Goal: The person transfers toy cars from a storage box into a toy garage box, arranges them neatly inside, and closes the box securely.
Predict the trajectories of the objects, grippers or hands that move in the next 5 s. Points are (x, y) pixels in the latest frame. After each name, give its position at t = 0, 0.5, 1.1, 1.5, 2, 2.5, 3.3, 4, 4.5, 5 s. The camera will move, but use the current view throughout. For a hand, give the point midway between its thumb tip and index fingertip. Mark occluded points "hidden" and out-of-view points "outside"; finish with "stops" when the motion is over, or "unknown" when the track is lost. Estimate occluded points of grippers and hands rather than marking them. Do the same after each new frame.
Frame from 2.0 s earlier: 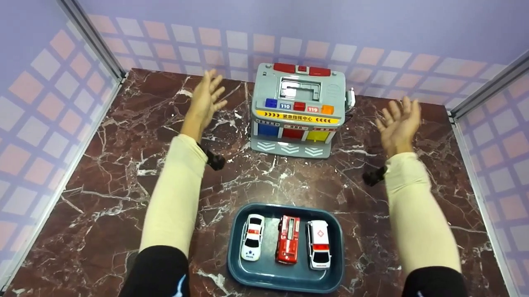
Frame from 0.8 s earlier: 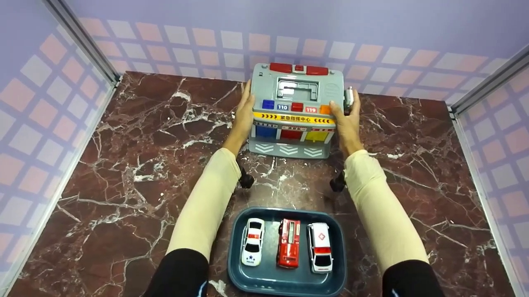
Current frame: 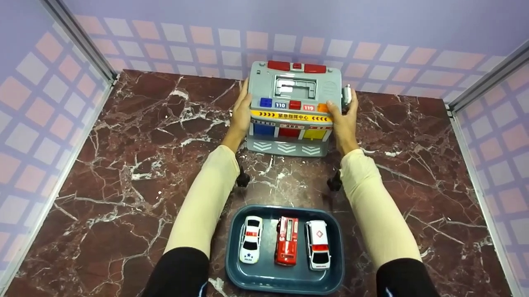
white toy ambulance: (317, 244) (317, 244) (317, 244) (317, 244) (317, 244) (317, 244) (319, 249) (318, 250) (307, 248) (306, 250)
right hand: (338, 92) (337, 92) (338, 92) (338, 91) (345, 125) (319, 237) (316, 247) (315, 245) (311, 240) (307, 247)

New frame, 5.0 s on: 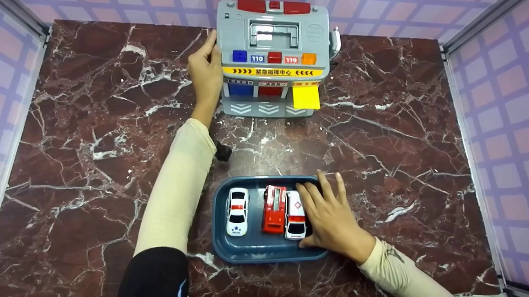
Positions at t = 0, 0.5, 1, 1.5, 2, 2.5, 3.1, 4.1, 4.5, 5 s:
white toy ambulance: (295, 214) (297, 212) (299, 213) (299, 213) (305, 205) (320, 175) (321, 149) (306, 130) (302, 125) (301, 123)
right hand: (295, 213) (296, 210) (298, 210) (296, 209) (304, 198) (320, 167) (322, 139) (306, 120) (301, 113) (300, 111)

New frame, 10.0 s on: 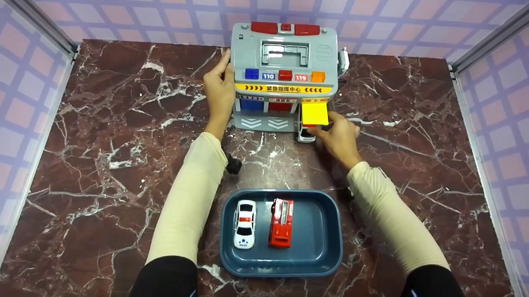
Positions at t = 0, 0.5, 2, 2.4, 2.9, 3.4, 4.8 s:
white toy ambulance: (307, 133) (306, 130) (304, 126) (301, 122) (301, 118) (300, 116) hidden
right hand: (312, 121) (313, 117) (321, 108) (321, 104) (323, 98) stops

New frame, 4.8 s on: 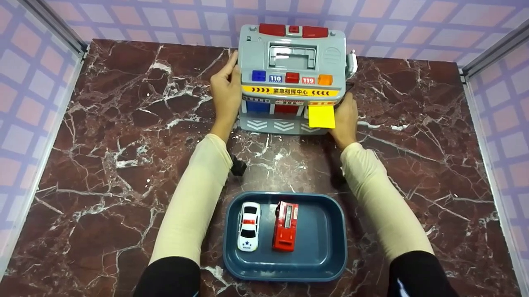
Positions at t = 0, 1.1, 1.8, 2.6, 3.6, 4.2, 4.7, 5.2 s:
right hand: (331, 97) (333, 94) (343, 95) (327, 81) (317, 92) stops

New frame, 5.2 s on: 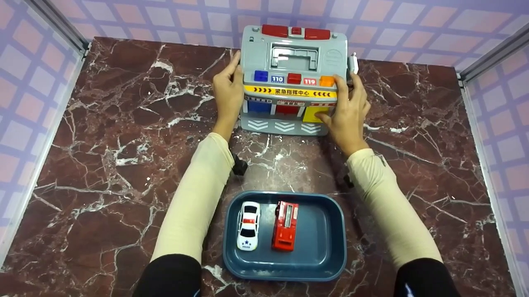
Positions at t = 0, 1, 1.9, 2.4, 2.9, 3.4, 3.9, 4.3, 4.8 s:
right hand: (321, 93) (322, 92) (323, 91) (322, 90) (323, 90) (323, 89) (323, 89) (321, 93) (293, 88)

